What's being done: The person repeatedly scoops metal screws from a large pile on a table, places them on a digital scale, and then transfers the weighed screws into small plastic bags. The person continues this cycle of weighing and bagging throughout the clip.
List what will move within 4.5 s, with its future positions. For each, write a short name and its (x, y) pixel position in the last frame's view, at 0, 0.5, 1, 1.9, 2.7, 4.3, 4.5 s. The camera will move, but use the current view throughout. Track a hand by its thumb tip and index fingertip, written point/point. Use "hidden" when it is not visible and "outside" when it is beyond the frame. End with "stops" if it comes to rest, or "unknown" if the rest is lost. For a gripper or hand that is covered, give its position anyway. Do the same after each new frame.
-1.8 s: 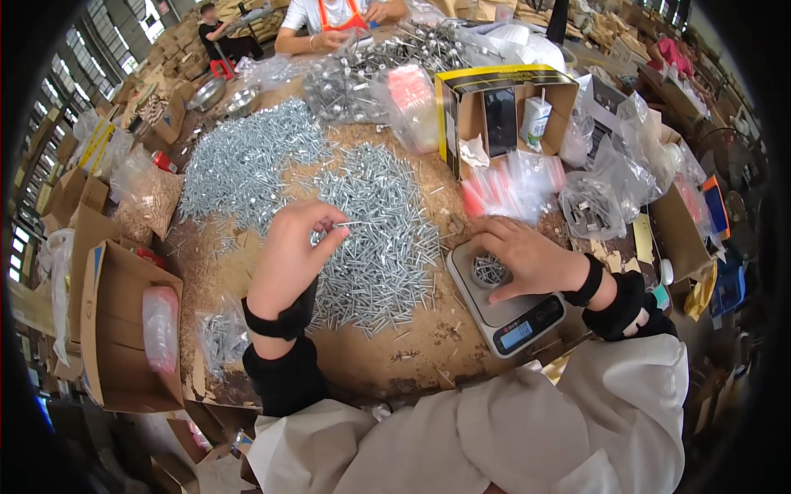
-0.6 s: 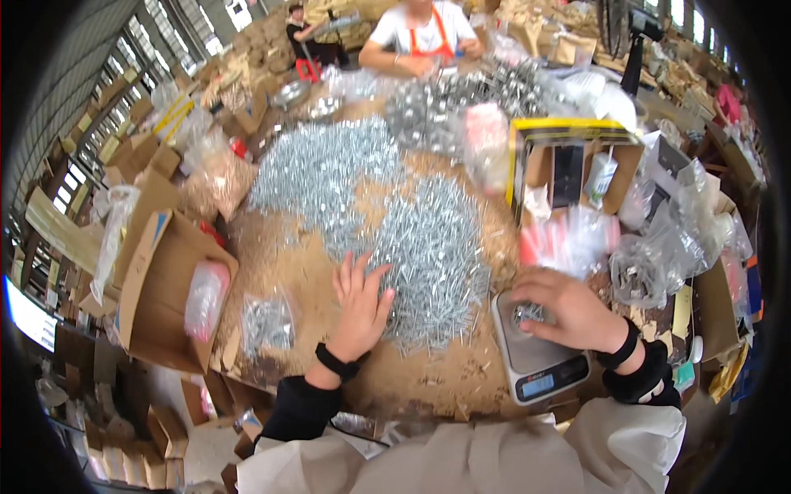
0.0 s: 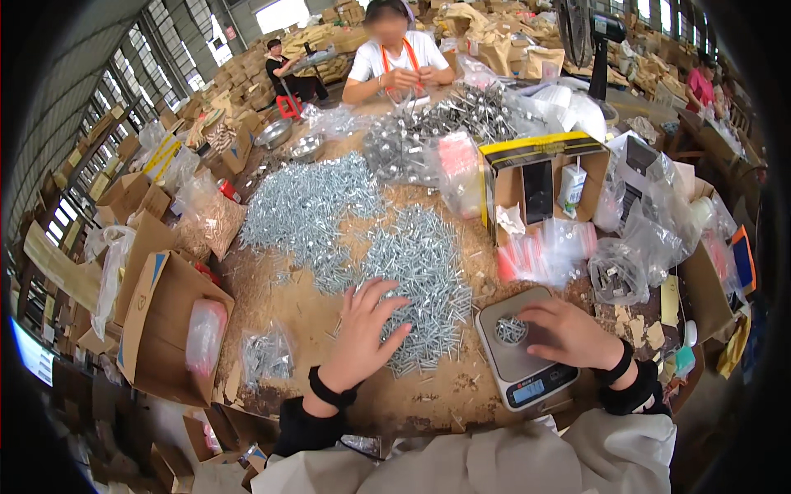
left hand: (406, 325)/(406, 304) (419, 319)/(413, 300) (422, 317)/(418, 301) (513, 318)/(505, 316) (371, 286)/(362, 289) stops
right hand: (533, 350)/(524, 319) (592, 322)/(591, 299) (586, 315)/(585, 294) (579, 294)/(578, 278) (596, 284)/(600, 273) (595, 310)/(601, 306) (592, 310)/(600, 309)

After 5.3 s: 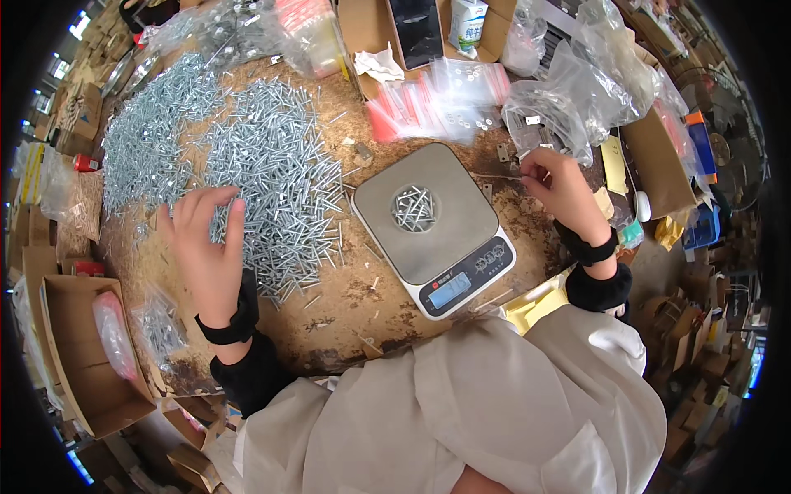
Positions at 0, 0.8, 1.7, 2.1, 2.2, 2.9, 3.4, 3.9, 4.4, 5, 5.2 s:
small clear plastic cup: (414, 209) (414, 209) (414, 209) (414, 209) (414, 209) (414, 209) (414, 209) (414, 209) (451, 225) (472, 257) (492, 205)
small clear zip bag: hidden (473, 84) (449, 265) (447, 257) (437, 264) (408, 293) (389, 298) (349, 242) (404, 251) (434, 276) (424, 261)
portion of silver screws: (414, 209) (414, 209) (414, 209) (414, 209) (414, 209) (414, 209) (414, 209) (414, 209) (453, 234) (427, 261) (419, 269)
small flat metal brackets: (531, 177) (410, 203) (410, 203) (410, 203) (410, 203) (410, 203) (410, 203) (410, 203) (428, 221) hidden hidden
left hand: (239, 203)/(233, 195) (245, 202)/(244, 199) (400, 284)/(388, 234) (400, 256)/(394, 245) (394, 258)/(382, 259) (409, 276)/(415, 277) (415, 326)/(425, 237) (365, 236)/(354, 219) (418, 261)/(409, 219) (480, 295)/(476, 233) (464, 282)/(451, 240)
right hand: (529, 183)/(529, 172) (478, 81)/(482, 75) (428, 290)/(439, 243) (424, 240)/(431, 212) (449, 202)/(445, 179) (414, 291)/(411, 277) (432, 304)/(410, 293) (449, 234)/(396, 167) (462, 262)/(416, 164) (471, 303)/(425, 186) (505, 246)/(444, 162)

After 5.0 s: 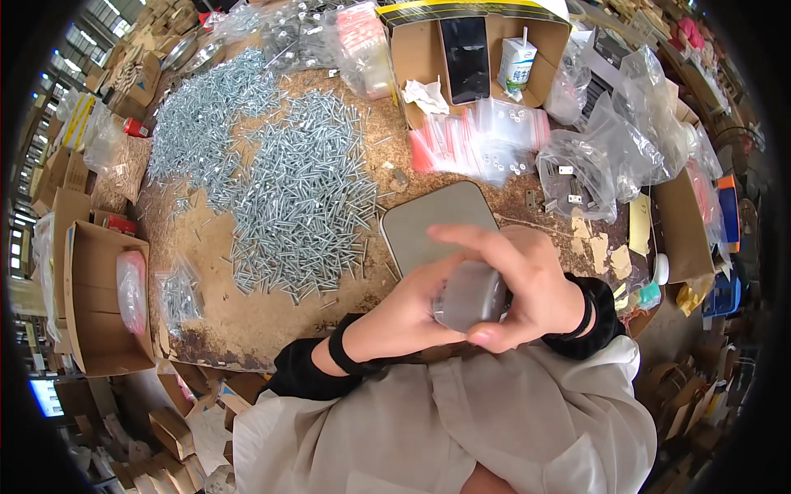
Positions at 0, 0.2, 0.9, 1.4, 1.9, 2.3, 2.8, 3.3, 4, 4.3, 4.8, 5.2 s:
small clear plastic cup: (471, 294) (499, 250) (460, 242) (460, 242) (460, 242) (460, 242) (455, 239) (392, 156) (363, 205) (358, 200) (453, 248) (454, 246)
small clear zip bag: (439, 304) (432, 290) (442, 324) (455, 327) (451, 330) (181, 275) (147, 300) stops
portion of silver screws: (435, 290) (426, 296) hidden hidden (442, 338) (172, 283) hidden hidden hidden hidden hidden hidden
left hand: (478, 330)/(486, 272) (465, 315)/(461, 274) (451, 359)/(487, 276) (459, 329)/(452, 323) (418, 325)/(412, 323) (161, 300)/(163, 301) (294, 209)/(284, 189) (353, 233)/(339, 213) (354, 223)/(359, 206) (335, 206)/(335, 179) (305, 205)/(297, 189) (324, 233)/(309, 200)
right hand: (464, 334)/(442, 223) (503, 289)/(464, 203) (455, 331)/(453, 306) (465, 326)/(477, 323) (480, 336)/(494, 329) (498, 266)/(502, 243) (468, 260)/(447, 209) (405, 166)/(382, 150) (375, 227)/(341, 193) (362, 230)/(327, 176) (461, 276)/(428, 228) (508, 233)/(489, 163)

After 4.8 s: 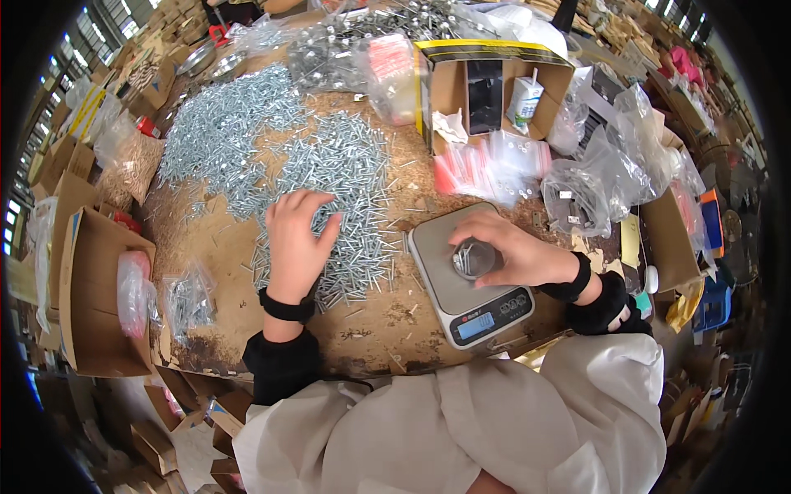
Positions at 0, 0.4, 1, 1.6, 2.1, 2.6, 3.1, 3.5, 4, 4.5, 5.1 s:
small clear plastic cup: (475, 258) (477, 256) (460, 229) (380, 219) (395, 207) (469, 253) (481, 256) stops
small clear zip bag: hidden hidden hidden hidden hidden hidden hidden hidden (507, 163) (521, 164) (507, 222)
portion of silver screws: (470, 261) (474, 256) (455, 231) hidden hidden (461, 254) (478, 258) stops
left hand: (336, 217)/(329, 202) (347, 247)/(336, 214) (351, 240)/(339, 215) (358, 236)/(354, 218) (362, 222)/(378, 196) (356, 228)/(350, 198) (375, 256)/(375, 235) (379, 233)/(376, 229) (430, 239)/(431, 221) (342, 235)/(341, 221) (450, 253)/(446, 231)
right hand: (479, 285)/(453, 240) (523, 244)/(506, 185) (464, 252)/(440, 212) (394, 235)/(379, 211) (391, 240)/(363, 188) (469, 283)/(448, 242) (507, 213)/(499, 169) (518, 178)/(516, 158) (518, 177)/(518, 169) (526, 156)/(526, 153) (514, 231)/(511, 216)

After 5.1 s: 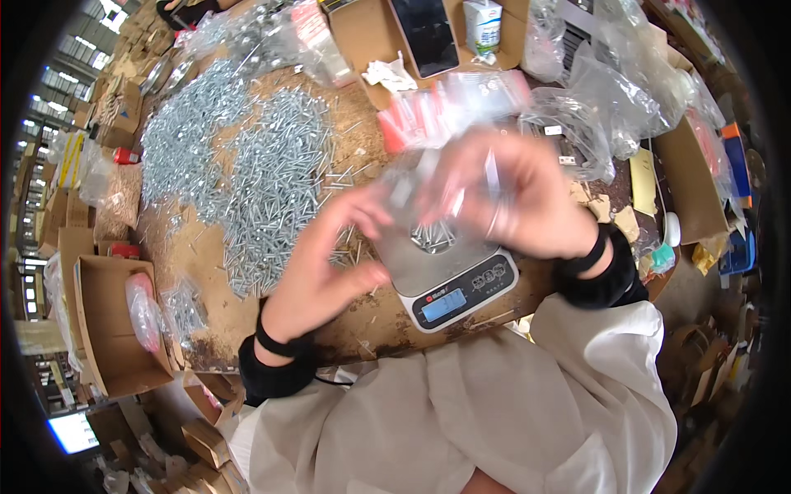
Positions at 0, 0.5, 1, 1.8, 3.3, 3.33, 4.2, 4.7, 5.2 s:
small clear zip bag: (439, 191) (270, 206) (304, 228) (308, 231) (356, 310) (351, 314) (401, 332) (377, 336) (372, 346)
small flat metal brackets: hidden hidden hidden (540, 141) hidden hidden (431, 232) stops
left hand: (379, 238)/(376, 209) (253, 239)/(269, 237) (289, 256)/(285, 256) (294, 255)/(288, 258) (368, 319)/(340, 290) (376, 335)/(346, 298) (394, 339)/(382, 323) (389, 331)/(384, 322) (385, 323)/(407, 312)
right hand: (449, 203)/(444, 182) (563, 158)/(559, 137) (533, 146)/(533, 123) (540, 150)/(532, 135) (400, 311)/(383, 283) (395, 322)/(381, 298) (406, 343)/(412, 326) (388, 342)/(364, 320) (392, 340)/(379, 332)

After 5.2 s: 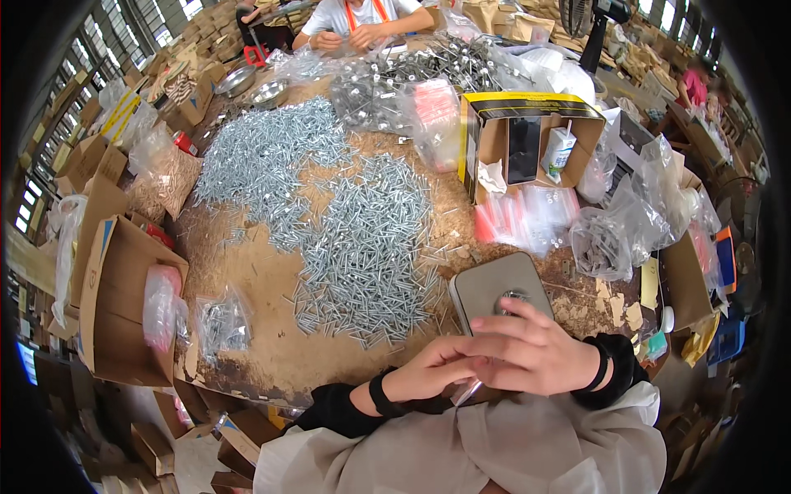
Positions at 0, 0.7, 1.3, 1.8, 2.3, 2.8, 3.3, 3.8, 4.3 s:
small clear plastic cup: (514, 306) (514, 306) (514, 306) (508, 338) (481, 361) (519, 303) stops
small clear zip bag: (467, 387) (463, 402) (454, 345) (468, 348) (459, 361) (453, 350) (483, 398) (500, 401) (497, 396)
portion of silver screws: (513, 306) (513, 306) (513, 306) (507, 339) hidden hidden hidden hidden (499, 401)
small flat metal brackets: (513, 305) (513, 305) (513, 305) (502, 335) hidden hidden hidden hidden hidden
left hand: (479, 369)/(493, 363) (470, 400)/(500, 364) (470, 352)/(482, 312) (478, 361)/(486, 321) (489, 382)/(495, 337) (473, 368)/(463, 278) (496, 403)/(505, 376) (490, 403)/(489, 403) (455, 408)/(456, 384)
right hand: (492, 379)/(485, 372) (501, 415)/(507, 411) (530, 330)/(510, 278) (517, 359)/(495, 314) (489, 378)/(444, 306) (515, 332)/(513, 280) (504, 396)/(512, 394) (502, 401)/(516, 402) (514, 401)/(517, 397)

